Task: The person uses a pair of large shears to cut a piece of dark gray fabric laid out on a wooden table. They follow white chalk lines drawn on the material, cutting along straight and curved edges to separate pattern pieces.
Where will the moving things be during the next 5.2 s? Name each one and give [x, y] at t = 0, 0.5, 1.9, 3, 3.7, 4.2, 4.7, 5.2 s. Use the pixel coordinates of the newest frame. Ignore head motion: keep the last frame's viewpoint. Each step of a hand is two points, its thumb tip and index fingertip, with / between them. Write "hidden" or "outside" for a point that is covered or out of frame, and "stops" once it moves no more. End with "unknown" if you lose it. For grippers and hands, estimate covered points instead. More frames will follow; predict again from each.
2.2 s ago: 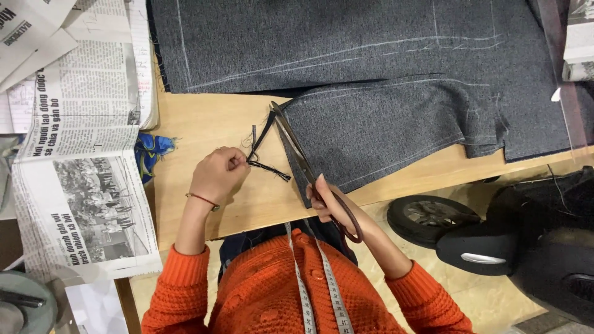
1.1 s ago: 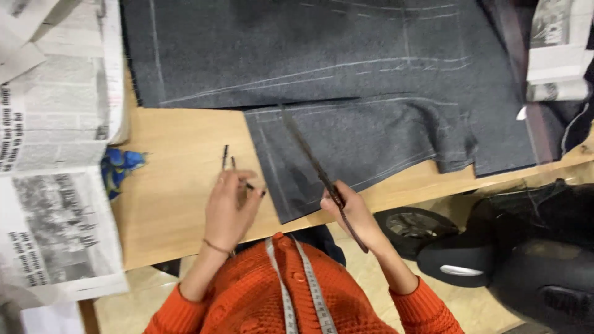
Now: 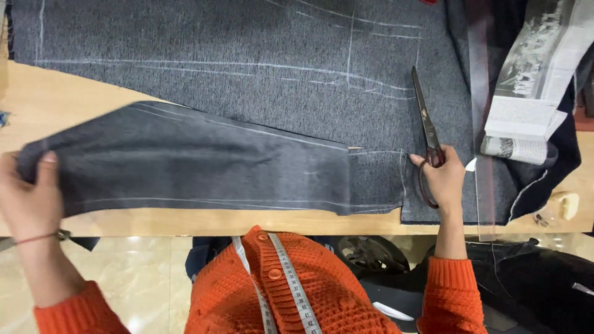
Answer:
large dark metal shears: [431, 141] [384, 185] [320, 282] [278, 284] [271, 282] [280, 290] [279, 297] [290, 292]
cut gray fabric pattern piece: [209, 165] [180, 167] [191, 167] [191, 167] [191, 167] [182, 158] stops
right hand: [413, 156]/[431, 156] [373, 208]/[381, 203] [317, 297]/[312, 300] [276, 296]/[255, 296] [268, 290]/[251, 300] [280, 306]/[258, 310] [284, 309]/[256, 309] [290, 309]/[269, 308]

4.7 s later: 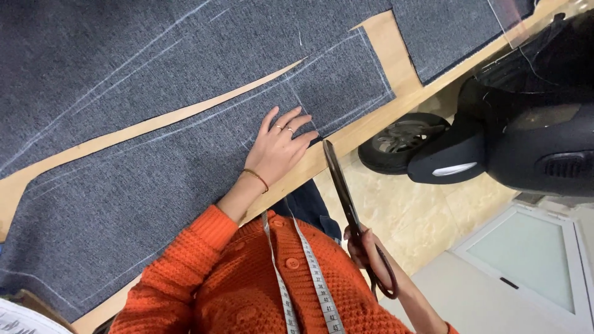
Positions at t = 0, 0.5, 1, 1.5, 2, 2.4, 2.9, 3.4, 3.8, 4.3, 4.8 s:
large dark metal shears: [355, 223] [362, 212] [384, 195] [370, 97] [341, 49] [314, 61] [312, 39] [306, 36] [308, 33] [294, 32] [293, 27]
cut gray fabric pattern piece: [190, 169] [190, 169] [174, 184] [163, 190] [185, 183] [184, 173] [185, 174] [185, 174] [186, 173] [186, 168] [187, 167]
left hand: [307, 139]/[316, 135] [316, 151]/[321, 130] [293, 182]/[306, 153] [303, 140]/[273, 124] [309, 149]/[267, 123] [294, 145]/[258, 129] [298, 131]/[253, 125] [297, 130]/[252, 125] [284, 125]/[257, 128] [257, 146]/[262, 151] [255, 149]/[259, 151]
right hand: [367, 229]/[343, 243] [372, 227]/[352, 236] [404, 213]/[375, 218] [389, 93]/[392, 112] [343, 45]/[357, 58] [307, 43]/[344, 65] [325, 43]/[314, 39] [320, 43]/[323, 37] [315, 38]/[314, 34] [315, 32]/[316, 33] [315, 31]/[314, 18]

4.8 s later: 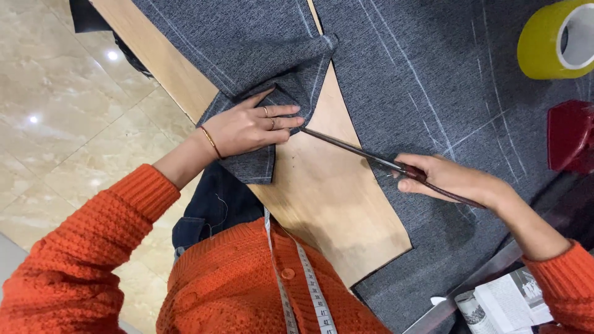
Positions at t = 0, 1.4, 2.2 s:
large dark metal shears: [395, 167] [306, 186] [441, 258]
cut gray fabric pattern piece: [258, 58] [232, 41] [281, 86]
left hand: [281, 134]/[279, 138] [276, 109]/[283, 101] outside
right hand: [395, 187]/[403, 185] [299, 203]/[313, 198] [416, 270]/[423, 269]

